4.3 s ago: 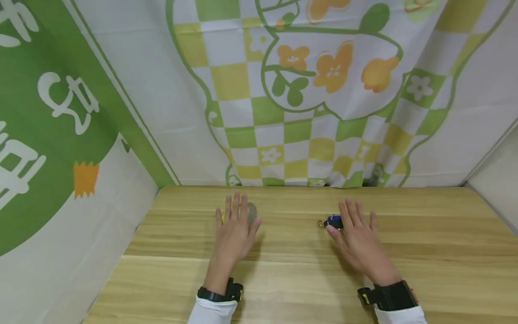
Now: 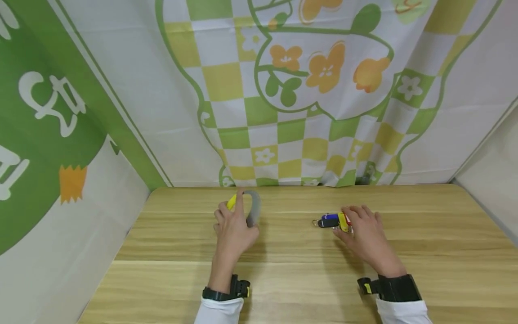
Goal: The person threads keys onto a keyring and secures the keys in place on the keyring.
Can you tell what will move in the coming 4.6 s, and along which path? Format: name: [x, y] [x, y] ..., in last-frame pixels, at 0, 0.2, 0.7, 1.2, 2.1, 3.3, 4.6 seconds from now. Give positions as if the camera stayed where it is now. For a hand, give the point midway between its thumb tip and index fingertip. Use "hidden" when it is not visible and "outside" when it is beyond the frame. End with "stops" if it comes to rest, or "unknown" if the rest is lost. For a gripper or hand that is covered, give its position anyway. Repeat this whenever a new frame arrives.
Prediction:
grey perforated keyring plate with yellow handle: [246, 208] [246, 206] [248, 206] [251, 209] [256, 212] [259, 212] [269, 217]
key with yellow tag: [343, 221] [343, 221] [343, 221] [343, 223] [343, 219] [347, 214] [334, 216]
left hand: [240, 205] [241, 203] [244, 202] [244, 208] [247, 212] [252, 212] [261, 216]
right hand: [329, 218] [330, 220] [339, 228] [340, 232] [336, 218] [343, 200] [328, 201]

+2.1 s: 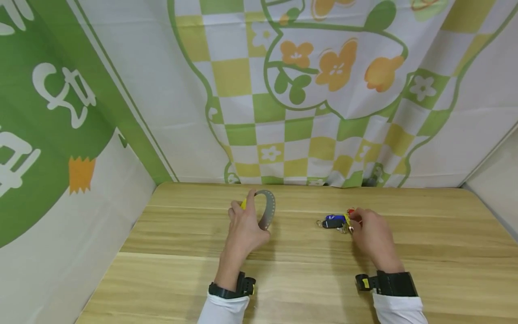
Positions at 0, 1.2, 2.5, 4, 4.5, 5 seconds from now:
grey perforated keyring plate with yellow handle: [261, 210] [264, 210] [274, 215] [286, 223] [290, 229] [292, 232]
key with yellow tag: [349, 221] [353, 215] [339, 217] [320, 227] [317, 229] [314, 232]
left hand: [252, 210] [256, 210] [266, 214] [278, 222] [281, 228] [283, 230]
right hand: [342, 219] [350, 200] [334, 201] [316, 211] [310, 214] [307, 217]

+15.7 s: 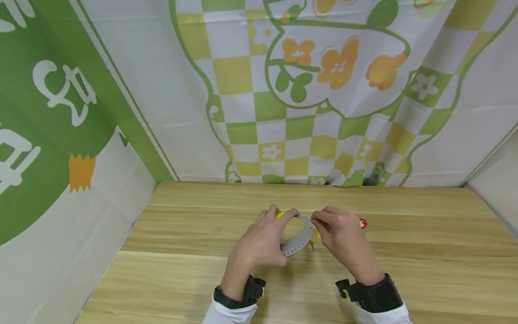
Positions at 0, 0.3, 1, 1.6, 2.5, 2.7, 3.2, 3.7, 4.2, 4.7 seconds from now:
key with yellow tag: [315, 236] [315, 235] [316, 237] [315, 234] [316, 232] [315, 232] [314, 232] [312, 221] [312, 215] [312, 213]

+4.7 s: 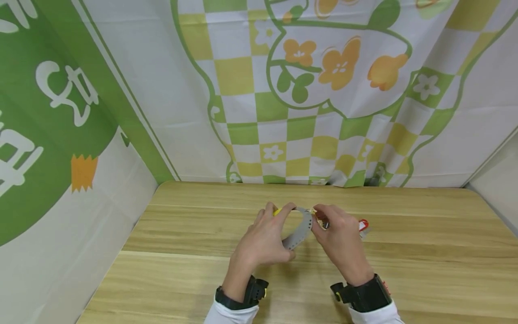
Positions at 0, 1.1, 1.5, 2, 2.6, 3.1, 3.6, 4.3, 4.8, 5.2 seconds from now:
key with yellow tag: [313, 213] [311, 218] [311, 218] [309, 225] [313, 233] [314, 239] [316, 234] [315, 238] [315, 234] [314, 232]

